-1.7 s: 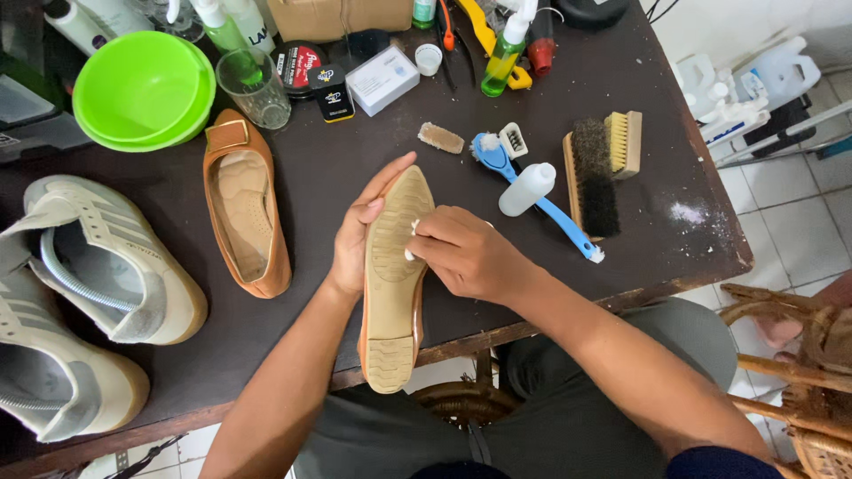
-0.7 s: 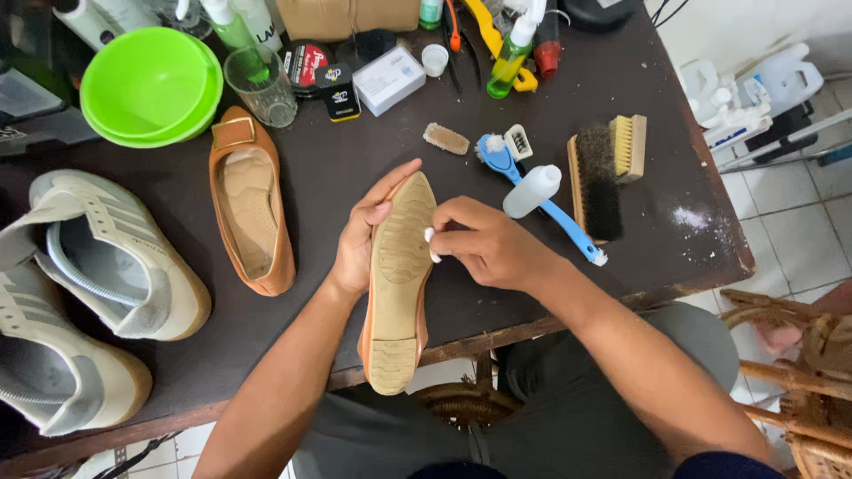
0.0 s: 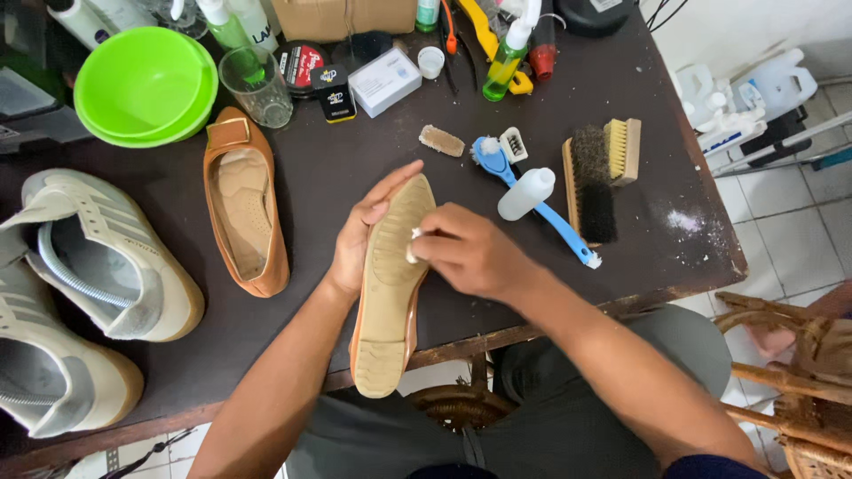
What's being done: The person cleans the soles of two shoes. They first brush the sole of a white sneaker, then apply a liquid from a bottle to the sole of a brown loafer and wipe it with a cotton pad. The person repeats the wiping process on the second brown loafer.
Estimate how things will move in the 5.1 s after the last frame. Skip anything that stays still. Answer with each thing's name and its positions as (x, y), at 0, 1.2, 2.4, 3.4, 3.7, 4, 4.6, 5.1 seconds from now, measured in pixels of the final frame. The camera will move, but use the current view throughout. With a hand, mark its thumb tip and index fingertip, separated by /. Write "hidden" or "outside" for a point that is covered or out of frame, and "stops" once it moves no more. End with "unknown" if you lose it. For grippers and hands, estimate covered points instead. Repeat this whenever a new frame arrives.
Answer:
white cotton pad: (413, 245) (426, 228) (410, 246) (426, 232) (403, 238) (403, 206) (404, 250) (392, 266)
left hand: (382, 217)/(417, 170) (361, 212)/(404, 153) (372, 217)/(407, 158) (362, 216)/(392, 157) (362, 206)/(365, 146) (379, 198)/(410, 164) (380, 198)/(415, 166) (377, 205)/(409, 165)
right hand: (418, 251)/(413, 266) (432, 237)/(429, 240) (415, 250)/(414, 245) (433, 231)/(430, 241) (411, 233)/(407, 242) (415, 215)/(412, 213) (419, 239)/(414, 239) (408, 270)/(409, 275)

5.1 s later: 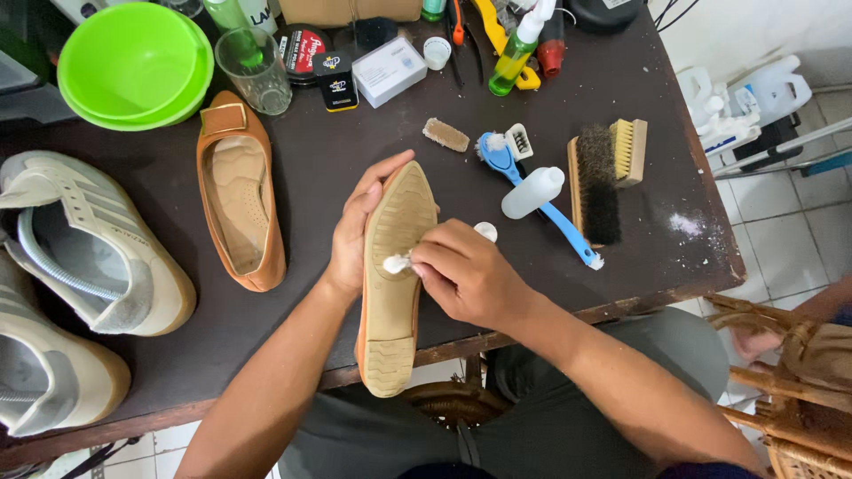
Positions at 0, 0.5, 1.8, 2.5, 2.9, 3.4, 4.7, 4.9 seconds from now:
brown loafer: (393, 281) (397, 287) (398, 300) (401, 298) (404, 285) (406, 286) (389, 283) (391, 280)
white cotton pad: (395, 263) (410, 218) (364, 282) (386, 253) (367, 349) (369, 348) (382, 347) (395, 301)
left hand: (382, 200)/(415, 160) (396, 203)/(426, 171) (397, 207)/(432, 180) (407, 211)/(441, 187) (402, 209)/(436, 182) (405, 213)/(436, 184) (389, 201)/(428, 166) (378, 199)/(419, 163)
right hand: (412, 269)/(413, 274) (433, 223)/(420, 218) (387, 276)/(367, 282) (406, 249)/(395, 256) (393, 351)/(372, 354) (392, 350)/(381, 355) (401, 347)/(394, 351) (414, 314)/(411, 315)

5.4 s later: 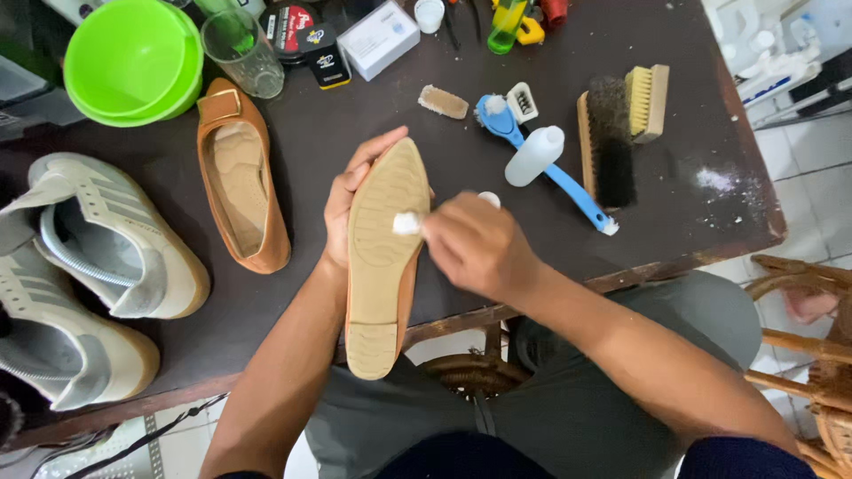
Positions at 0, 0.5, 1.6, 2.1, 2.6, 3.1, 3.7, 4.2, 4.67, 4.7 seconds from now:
brown loafer: (383, 258) (393, 274) (389, 281) (386, 248) (364, 222) (398, 219) (276, 255) (409, 290) (417, 311) (417, 311)
white cotton pad: (406, 224) (419, 154) (392, 199) (377, 289) (415, 266) (411, 255) (361, 389) (400, 272) (409, 276) (410, 276)
left hand: (365, 178)/(405, 135) (387, 195)/(426, 161) (397, 199)/(433, 169) (354, 174)/(378, 124) (330, 180)/(323, 130) (399, 265)/(365, 189) (179, 292)/(238, 217) (373, 235)/(390, 182) (373, 247)/(389, 207) (372, 246)/(389, 207)
right hand: (428, 235)/(427, 244) (435, 152)/(433, 157) (406, 206)/(402, 209) (394, 292)/(395, 302) (433, 269)/(428, 267) (424, 256)/(418, 256) (377, 381)/(370, 389) (418, 269)/(407, 265) (400, 270)/(415, 263) (401, 268)/(416, 263)

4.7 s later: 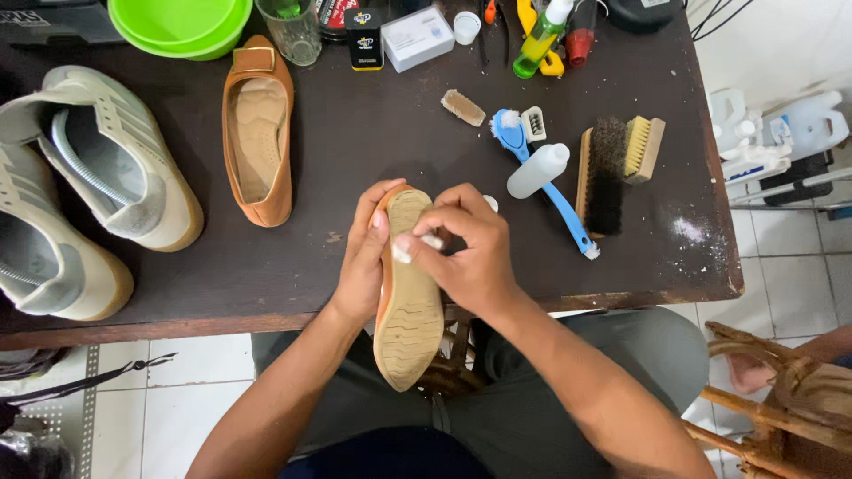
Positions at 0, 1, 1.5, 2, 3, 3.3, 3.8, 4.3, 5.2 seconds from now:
brown loafer: (407, 287) (412, 289) (418, 291) (418, 291) (422, 294) (424, 294) (421, 295) (430, 301) (425, 296)
white cotton pad: (410, 249) (429, 242) (434, 242) (429, 232) (427, 230) (428, 231) (419, 224) (470, 216) (494, 229)
left hand: (379, 216)/(399, 187) (372, 215)/(389, 189) (386, 219)/(410, 186) (378, 218)/(399, 190) (385, 220)/(405, 194) (397, 222)/(414, 195) (395, 227)/(413, 202) (404, 234)/(423, 205) (388, 221)/(408, 187)
right hand: (404, 239)/(419, 238) (428, 232)/(441, 242) (432, 235)/(444, 252) (427, 227)/(438, 239) (407, 229)/(419, 236) (402, 236)/(415, 237) (412, 222)/(415, 231) (444, 210)/(454, 222) (463, 223)/(470, 233)

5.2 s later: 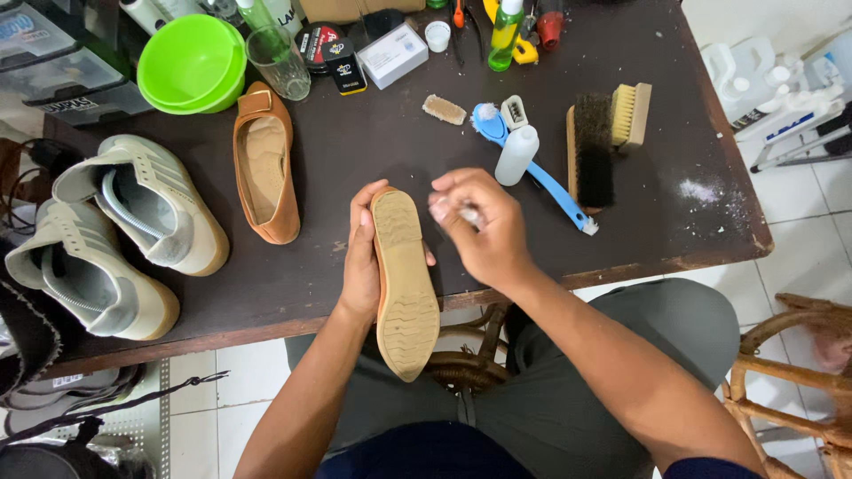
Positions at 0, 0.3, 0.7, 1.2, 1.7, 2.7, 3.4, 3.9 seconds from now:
brown loafer: (403, 282) (377, 259) (388, 245) (391, 198) (378, 194) stops
brown loafer: (265, 164) (265, 164) (256, 154) (291, 197) (323, 220) (346, 206) (349, 202) (361, 199)
white cotton pad: (467, 214) (447, 198) (423, 178) (423, 166) (419, 231) (384, 305) (375, 291) (379, 291)
left hand: (364, 219)/(384, 188) (324, 234)/(339, 165) (292, 204)/(257, 186) (323, 267)/(284, 269) (296, 300)/(349, 258) (360, 265)/(377, 229) (349, 247)/(380, 222) (362, 250)/(381, 225)
right hand: (437, 213)/(446, 221) (404, 266)/(382, 222) (392, 235)/(404, 229) (427, 195)/(406, 189) (418, 245)/(404, 229) (386, 299)/(387, 307) (381, 285)/(379, 291) (374, 290)/(380, 295)

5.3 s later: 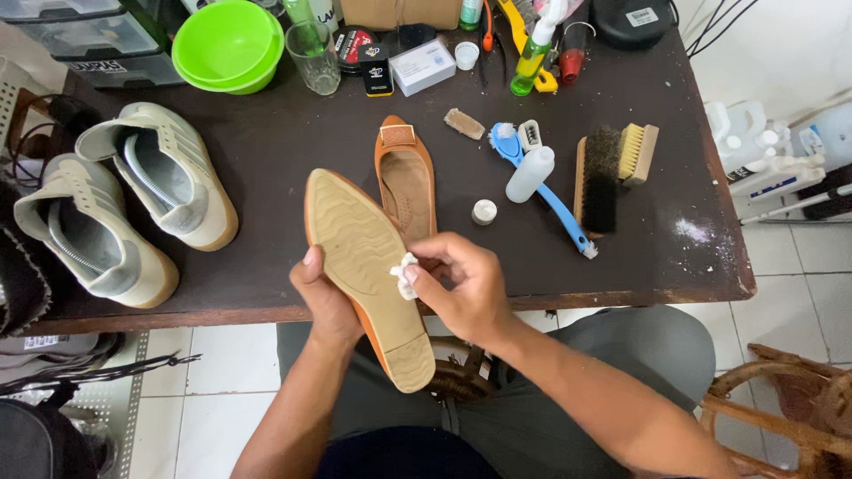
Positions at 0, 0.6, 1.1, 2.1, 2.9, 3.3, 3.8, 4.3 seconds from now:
brown loafer: (369, 277) (414, 313) (388, 302) (389, 308) (380, 301) (386, 312) (372, 312) (380, 316)
white cotton pad: (405, 275) (423, 242) (422, 257) (416, 250) (420, 284) (424, 280) (419, 294) (417, 289)
left hand: (316, 253)/(367, 210) (373, 286)/(410, 252) (341, 276)/(374, 241) (347, 277)/(393, 247) (336, 280)/(383, 241) (341, 294)/(385, 252) (335, 289)/(387, 247) (338, 290)/(385, 255)
right hand: (407, 278)/(411, 256) (429, 241)/(434, 245) (424, 259)/(428, 267) (414, 250)/(418, 262) (417, 275)/(416, 251) (419, 263)/(419, 262) (411, 288)/(408, 270) (414, 275)/(405, 271)

